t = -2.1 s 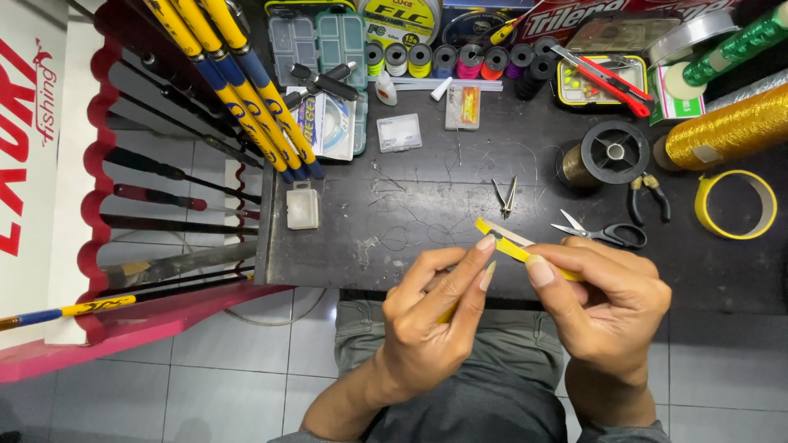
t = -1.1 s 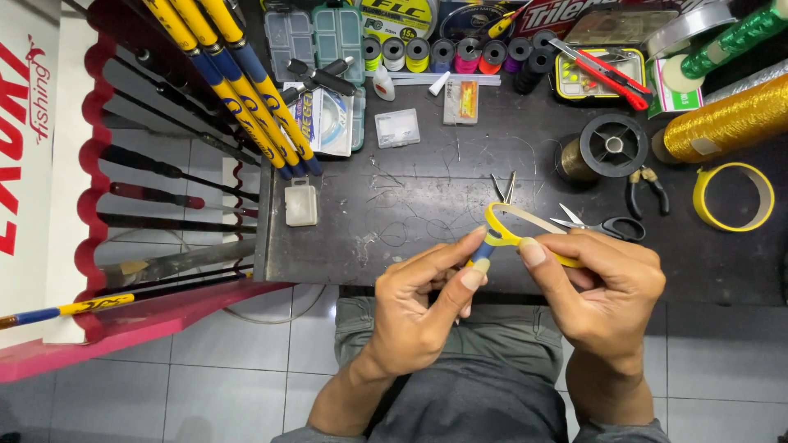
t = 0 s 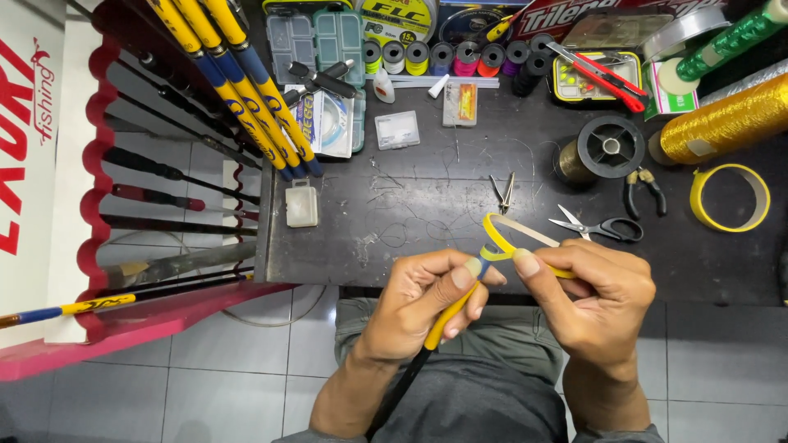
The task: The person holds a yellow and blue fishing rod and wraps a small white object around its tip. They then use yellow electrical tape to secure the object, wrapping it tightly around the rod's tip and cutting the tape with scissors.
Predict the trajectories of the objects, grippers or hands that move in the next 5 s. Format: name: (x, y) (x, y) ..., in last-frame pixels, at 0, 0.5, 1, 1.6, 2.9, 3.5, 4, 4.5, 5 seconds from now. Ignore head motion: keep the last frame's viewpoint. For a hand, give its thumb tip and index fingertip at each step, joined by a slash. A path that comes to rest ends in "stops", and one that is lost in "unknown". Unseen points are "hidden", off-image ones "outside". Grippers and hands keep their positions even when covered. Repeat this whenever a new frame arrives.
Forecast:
yellow and blue telescopic fishing rod: (451, 311) (446, 324) (447, 319) (438, 297) (457, 314) (454, 291) (439, 273) (436, 309) (433, 316)
narrow yellow tape roll: (529, 247) (527, 253) (516, 257) (494, 279) (508, 300) (499, 279) (509, 255) (524, 235) (542, 199)
black-handled scissors: (596, 229) (596, 229) (596, 229) (596, 229) (590, 287) (582, 257) (596, 236) stops
left hand: (471, 271)/(499, 280) (478, 286)/(489, 275) (482, 270)/(496, 287) (476, 278)/(476, 272) (501, 305)/(502, 298) (498, 282)/(498, 277) (491, 250)/(489, 247) (490, 229)/(493, 215) (482, 218)/(500, 222)
right hand: (519, 253)/(524, 272) (516, 260)/(517, 277) (505, 266)/(505, 281) (531, 272)/(516, 260) (633, 311)/(578, 263) (614, 277)/(592, 239) (601, 260)/(606, 223) (524, 265)/(507, 277) (554, 224)/(528, 237)

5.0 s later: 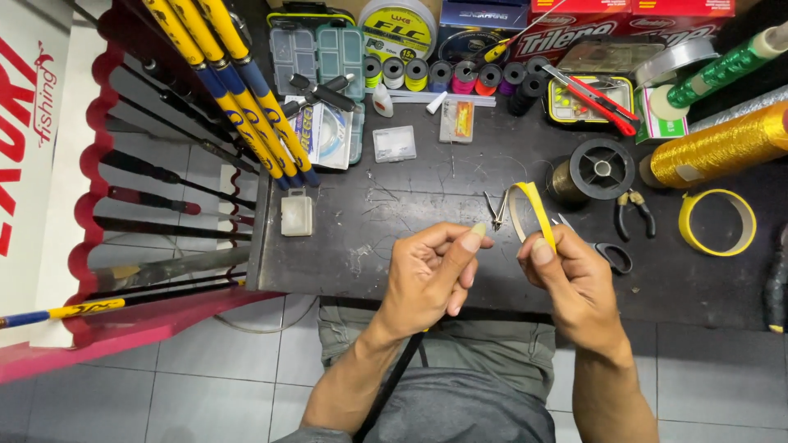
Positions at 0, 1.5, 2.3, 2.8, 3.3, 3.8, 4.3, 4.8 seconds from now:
yellow and blue telescopic fishing rod: (421, 332) (429, 400) (435, 383) (393, 410) (379, 418) (400, 360) (430, 311) (430, 310)
narrow yellow tape roll: (532, 219) (477, 351) (514, 307) (704, 97) (649, 114) (596, 131) (526, 200) (521, 209)
left hand: (472, 237)/(490, 240) (444, 370)/(453, 384) (459, 345)/(473, 349) (407, 388)/(424, 368) (377, 427)/(382, 394) (426, 325)/(445, 297) (455, 272)/(475, 261) (451, 272)/(476, 268)
right hand: (543, 244)/(518, 256) (456, 366)/(475, 379) (491, 330)/(533, 341) (650, 108)/(717, 129) outside/(735, 4) (554, 153)/(615, 163) (494, 238)/(552, 238) (489, 254)/(546, 251)

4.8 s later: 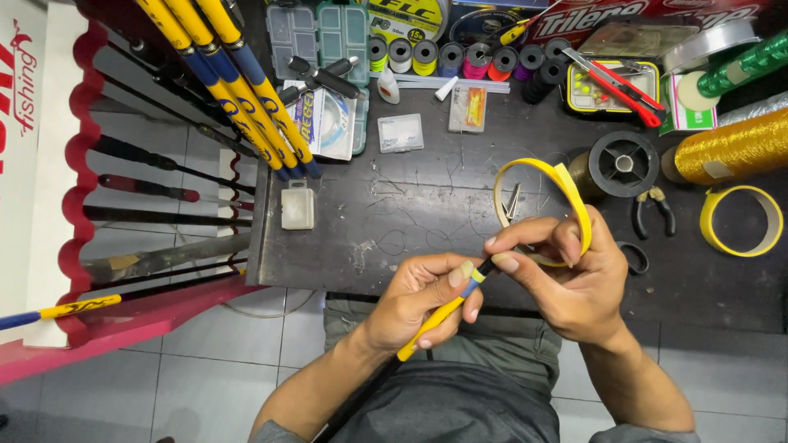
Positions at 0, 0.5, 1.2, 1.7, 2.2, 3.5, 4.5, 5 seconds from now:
yellow and blue telescopic fishing rod: (440, 316) (439, 323) (331, 415) (302, 438) (306, 433) (438, 322) (425, 295) (418, 283)
narrow yellow tape roll: (542, 212) (528, 229) (705, 39) (728, 25) (750, 13) (556, 193) (597, 100) (591, 108)
left hand: (462, 276)/(489, 272) (464, 286)/(486, 289) (359, 379)/(381, 359) (322, 417)/(342, 394) (335, 408)/(354, 382) (468, 281)/(485, 283) (523, 198)/(516, 170) (524, 142)/(523, 124)
right hand: (504, 258)/(569, 259) (498, 276)/(564, 276) (747, 49)/(724, 20) unknown

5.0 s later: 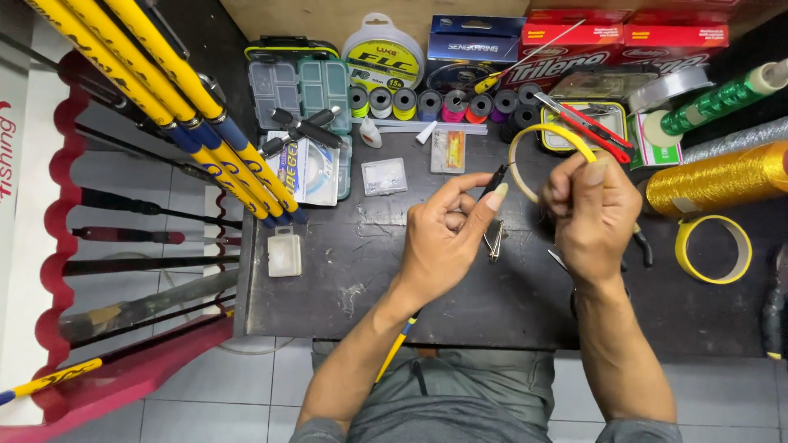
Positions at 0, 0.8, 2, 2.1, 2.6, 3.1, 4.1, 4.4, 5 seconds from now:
yellow and blue telescopic fishing rod: (400, 341) (404, 308) (406, 305) (406, 306) (412, 312) (426, 298) (479, 220) stops
narrow yellow tape roll: (554, 166) (523, 173) (507, 176) (508, 182) (519, 198) (524, 200) (533, 200) (533, 200) (527, 197)
left hand: (494, 199)/(493, 180) (479, 171)/(481, 158) (476, 179)/(477, 160) (476, 180)/(477, 162) (487, 191)/(489, 169) (494, 196)/(496, 171) (500, 198)/(506, 171) stops
right hand: (593, 161)/(566, 189) (562, 139)/(540, 133) (514, 170)/(510, 163) (511, 172)/(509, 164) (516, 182)/(513, 177) (518, 183)/(515, 179) (528, 192)/(518, 179) (528, 194)/(533, 174) (524, 194)/(534, 177)

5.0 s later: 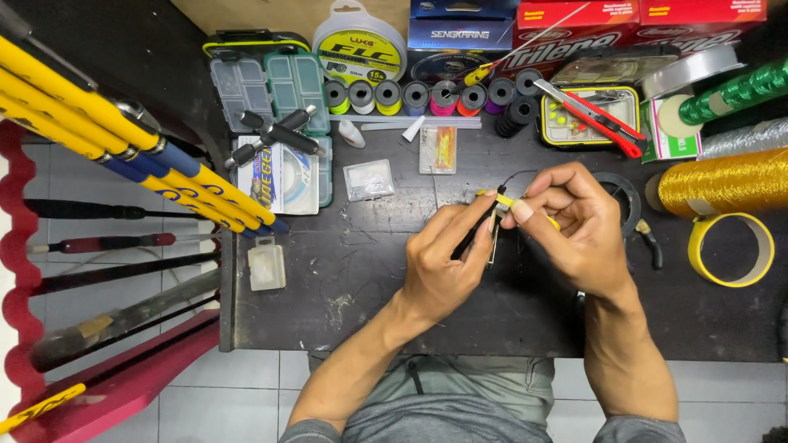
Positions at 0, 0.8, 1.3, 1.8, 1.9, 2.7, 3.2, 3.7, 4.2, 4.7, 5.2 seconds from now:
yellow and blue telescopic fishing rod: (463, 244) (459, 248) (453, 246) (393, 341) (393, 341) (393, 342) (395, 343) (393, 344) (395, 347) (390, 346) (390, 361)
narrow yellow tape roll: (521, 212) (521, 207) (528, 204) (531, 200) (530, 200) (529, 208) (527, 206) (525, 207) (519, 216) (502, 224) (502, 249)
left hand: (485, 219)/(495, 192) (490, 222)/(492, 195) (485, 220)/(487, 196) (476, 226)/(475, 195) (473, 226)/(475, 196) (463, 219)/(478, 199) (469, 224)/(478, 218) (469, 221)/(482, 213) (469, 222)/(488, 229) (476, 216)/(474, 209) (485, 230)/(477, 236)
right hand: (517, 208)/(528, 189) (512, 209)/(520, 190) (518, 211)/(519, 223) (522, 210)/(527, 230) (520, 210)/(527, 230) (523, 220)/(550, 254) (518, 221)/(546, 250) (515, 214)/(527, 237) (506, 213)/(500, 213) (495, 224)/(490, 203) (596, 326)/(599, 283)

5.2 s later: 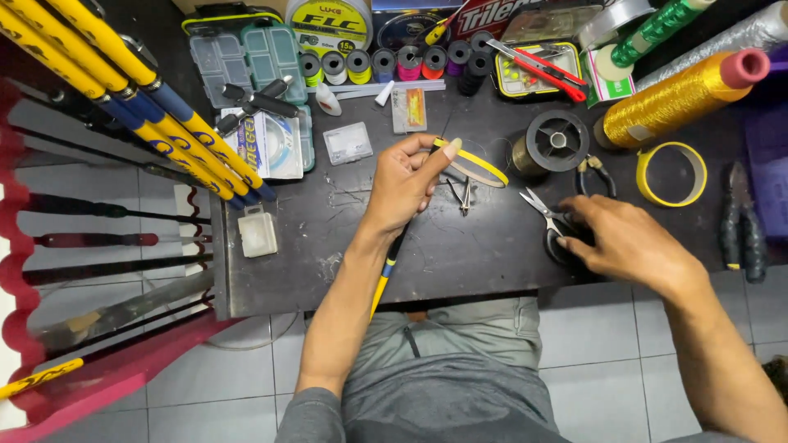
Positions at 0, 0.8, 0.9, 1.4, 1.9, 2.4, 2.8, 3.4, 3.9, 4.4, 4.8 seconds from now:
yellow and blue telescopic fishing rod: (384, 281) (385, 281) (386, 280) (387, 279) (388, 276) (389, 275) (389, 276) (389, 272) (387, 272) (390, 274) (402, 257)
narrow yellow tape roll: (473, 164) (479, 166) (480, 166) (483, 168) (484, 170) (483, 166) (483, 166) (523, 130) (483, 116) (480, 114) (489, 118)
black-handled scissors: (553, 224) (561, 155) (544, 145) (513, 121) (514, 123) (582, 128) (554, 120) stops
left hand: (455, 147)/(450, 158) (466, 157)/(459, 161) (467, 157)/(462, 162) (469, 161)/(466, 162) (473, 160)/(467, 166) (472, 157)/(462, 167) (471, 156)/(465, 163) (454, 143)/(460, 147) (441, 133)/(441, 127) (404, 276)/(383, 251) (412, 257)/(412, 235)
right hand: (566, 243)/(564, 207) (603, 172)/(561, 133) (587, 156)/(539, 127) (556, 111)/(534, 127) (564, 114)/(541, 121) (589, 159)/(587, 118) (521, 145)/(516, 126) (496, 141)/(504, 148) (456, 137)/(493, 128) (451, 135)/(490, 129) (467, 141)/(507, 134)

